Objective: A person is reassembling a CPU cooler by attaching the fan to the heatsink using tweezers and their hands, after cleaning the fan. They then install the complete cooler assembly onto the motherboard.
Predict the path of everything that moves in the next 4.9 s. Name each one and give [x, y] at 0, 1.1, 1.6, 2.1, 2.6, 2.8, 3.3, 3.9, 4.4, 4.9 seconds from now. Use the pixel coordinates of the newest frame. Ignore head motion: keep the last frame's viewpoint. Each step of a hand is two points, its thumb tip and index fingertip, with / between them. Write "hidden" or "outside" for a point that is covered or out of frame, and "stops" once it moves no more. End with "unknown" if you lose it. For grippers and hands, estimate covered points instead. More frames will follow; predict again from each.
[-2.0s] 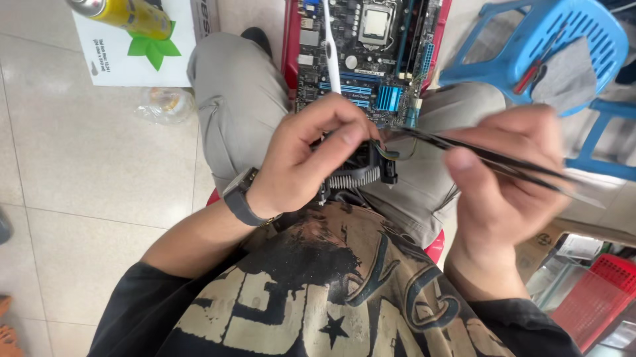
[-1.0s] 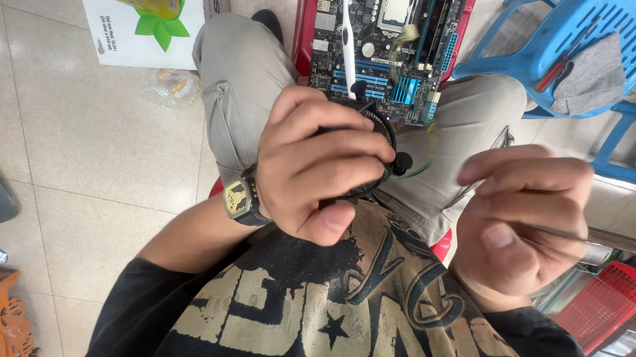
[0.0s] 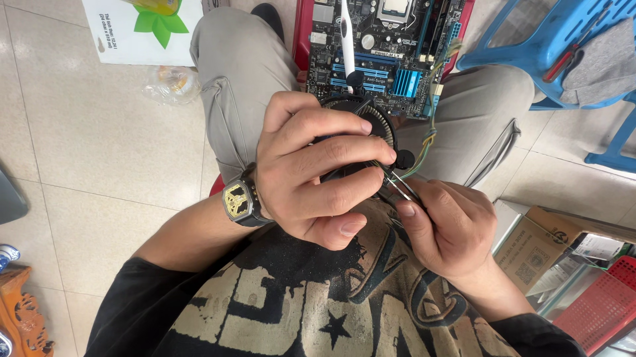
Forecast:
black CPU cooler with fan and heatsink: [355, 144] [358, 150] [358, 150] [373, 162] [366, 165] [364, 164] [292, 121] [316, 143] [327, 154] [319, 173]
black metal tweezers: [412, 198] [406, 194] [403, 191] [414, 178] [407, 181] [405, 182] [471, 79] hidden hidden [402, 27]
white toothbrush: [346, 33] [346, 33] [346, 33] [346, 33] [346, 33] [346, 33] [346, 33] [346, 33] [342, 41] [420, 154]
left hand: [352, 228]/[379, 182] [359, 219]/[380, 184] [382, 188]/[383, 179] [375, 249]/[391, 162] [377, 219]/[381, 168] [376, 215]/[378, 166] [332, 171]/[290, 106] [348, 186]/[320, 137] [359, 202]/[331, 145] [352, 233]/[313, 150]
right hand: [409, 209]/[405, 192] [408, 206]/[397, 207] [406, 205]/[391, 219] [419, 189]/[406, 211] [413, 194]/[402, 213] [411, 194]/[401, 212] [461, 87]/[464, 96] [373, 15]/[392, 13] [353, 22]/[362, 28] [433, 175]/[463, 161]

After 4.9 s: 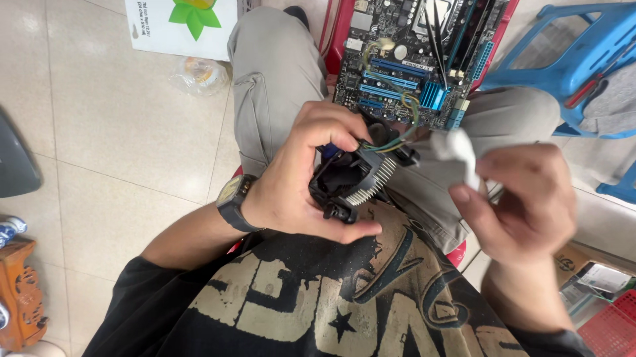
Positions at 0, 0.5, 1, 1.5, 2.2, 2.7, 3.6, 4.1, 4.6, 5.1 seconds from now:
black CPU cooler with fan and heatsink: [353, 174] [364, 185] [367, 176] [368, 170] [379, 165] [384, 167] [398, 184] [398, 185] [406, 193] [407, 179]
white toothbrush: [465, 164] [435, 189] [447, 214] [422, 195] [457, 189] [468, 205] [437, 250] [496, 221] [529, 202] [510, 181]
left hand: [377, 236]/[352, 151] [384, 250]/[367, 159] [395, 236]/[364, 154] [397, 220]/[372, 149] [408, 220]/[388, 151] [408, 224]/[380, 145] [398, 260]/[409, 169] [405, 250]/[410, 157] [389, 243]/[425, 166] [399, 198]/[411, 158]
right hand: [459, 187]/[491, 176] [440, 182]/[457, 188] [434, 234]/[452, 205] [418, 209]/[424, 197] [446, 191]/[449, 183] [449, 225]/[466, 197] [445, 279]/[423, 252] [468, 238]/[481, 205] [512, 224]/[513, 191] [505, 171]/[481, 173]

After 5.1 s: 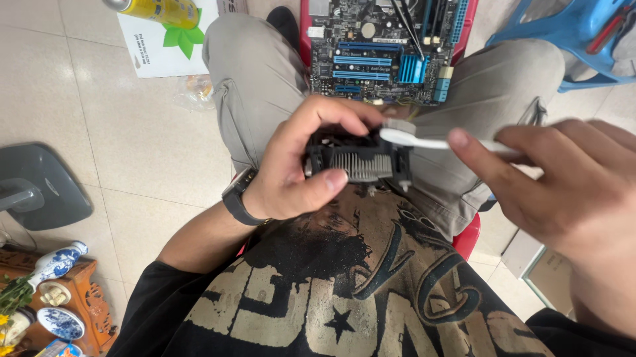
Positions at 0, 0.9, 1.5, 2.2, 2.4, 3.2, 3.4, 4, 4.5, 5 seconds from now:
black CPU cooler with fan and heatsink: [356, 159] [372, 177] [368, 164] [356, 162] [360, 162] [364, 119] [394, 194] [354, 180] [376, 161] [387, 160]
white toothbrush: [457, 145] [465, 177] [509, 135] [483, 141] [454, 160] [578, 104] [540, 151] [487, 160] [483, 140] [437, 119]
left hand: [346, 180]/[361, 137] [360, 205]/[377, 159] [356, 175]/[373, 144] [342, 179]/[362, 143] [345, 183]/[365, 146] [411, 164]/[405, 178] [402, 228]/[412, 194] [346, 205]/[360, 162] [395, 204]/[381, 154] [416, 254]/[390, 114]
right hand: [487, 135]/[456, 142] [473, 202]/[469, 172] [507, 161]/[518, 132] [485, 166]/[492, 138] [468, 182]/[463, 165] [558, 130]/[588, 93] [534, 170]/[538, 138] [489, 167]/[487, 155] [463, 172]/[447, 137] [400, 157]/[410, 95]

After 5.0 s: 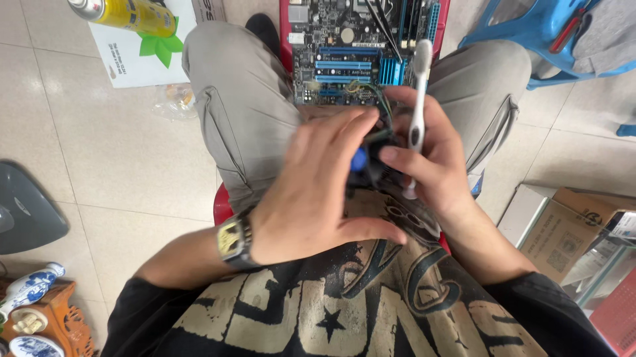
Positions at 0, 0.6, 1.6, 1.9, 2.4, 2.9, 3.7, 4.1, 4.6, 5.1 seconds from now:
black CPU cooler with fan and heatsink: [373, 161] [358, 160] [341, 152] [338, 158] [334, 172] [332, 160] [335, 158] [331, 149] [332, 149] [324, 144]
white toothbrush: [418, 119] [469, 111] [402, 167] [401, 177] [495, 73] [395, 168] [414, 155] [398, 166] [396, 167] [407, 164]
left hand: [406, 251]/[374, 116] [366, 192]/[379, 146] [354, 190]/[352, 139] [354, 199]/[352, 148] [339, 215]/[357, 183] [338, 190]/[359, 150] [344, 195]/[360, 150] [346, 186]/[350, 136] [349, 181]/[340, 127] [339, 174]/[334, 130]
right hand: [385, 157]/[391, 97] [442, 131]/[443, 78] [412, 171]/[395, 157] [407, 174]/[389, 160] [492, 74]/[486, 48] [399, 167]/[387, 156] [416, 154]/[439, 172] [404, 163]/[396, 161] [399, 163]/[395, 166] [409, 166]/[406, 158]

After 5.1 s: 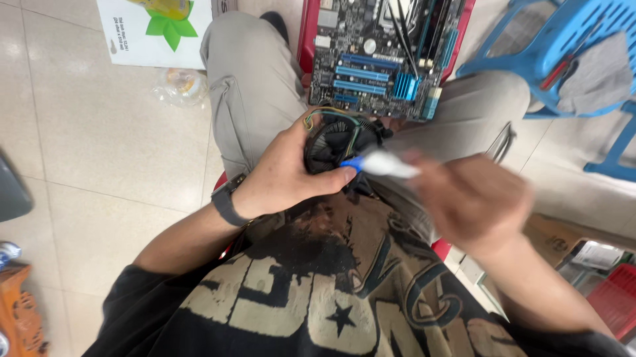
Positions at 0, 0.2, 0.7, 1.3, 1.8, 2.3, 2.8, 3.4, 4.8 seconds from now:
black CPU cooler with fan and heatsink: [343, 147] [348, 153] [347, 151] [351, 160] [352, 160] [301, 126] [345, 172] [354, 166] [330, 49]
white toothbrush: [417, 175] [456, 127] [456, 117] [442, 152] [420, 160] [464, 107] [505, 79] [439, 146] [471, 94]
left hand: [354, 177]/[353, 134] [356, 185]/[356, 136] [362, 184]/[335, 134] [365, 197]/[356, 153] [365, 197]/[355, 143] [317, 155]/[302, 106] [351, 212]/[356, 168] [362, 195]/[380, 152] [321, 44]/[329, 28]
right hand: [420, 177]/[416, 169] [465, 127]/[458, 118] [456, 123]/[459, 105] [449, 152]/[447, 135] [429, 167]/[417, 152] [460, 113]/[475, 113] [511, 83]/[519, 69] [429, 159]/[456, 149] [475, 99]/[491, 102]

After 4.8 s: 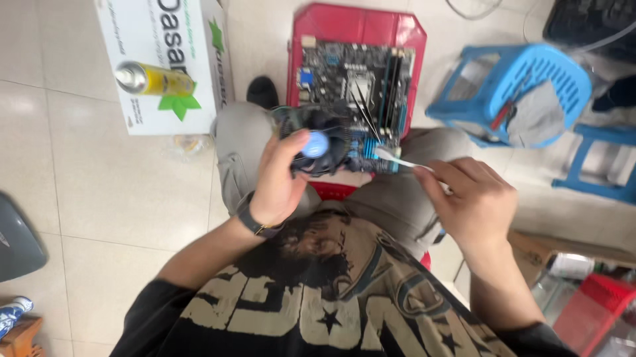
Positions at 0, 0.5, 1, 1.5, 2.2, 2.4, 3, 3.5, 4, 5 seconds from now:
black CPU cooler with fan and heatsink: [313, 141] [321, 143] [299, 131] [324, 151] [321, 149] [293, 134] [319, 146] [312, 138] [325, 153] [284, 147]
white toothbrush: [417, 167] [393, 153] [408, 154] [385, 158] [381, 161] [412, 151] [380, 160] [397, 159] [392, 158] [433, 157]
left hand: [306, 141]/[311, 125] [320, 145]/[320, 127] [296, 131]/[296, 118] [326, 155]/[323, 134] [320, 155]/[313, 135] [291, 131]/[280, 115] [324, 151]/[318, 132] [313, 133]/[314, 117] [325, 155]/[317, 141] [282, 144]/[291, 125]
right hand: [420, 170]/[432, 172] [396, 156]/[403, 155] [414, 160]/[420, 162] [390, 162]/[397, 161] [386, 166]/[395, 164] [421, 157]/[431, 162] [385, 165]/[394, 164] [404, 166]/[409, 166] [396, 163]/[405, 161] [442, 164]/[444, 164]

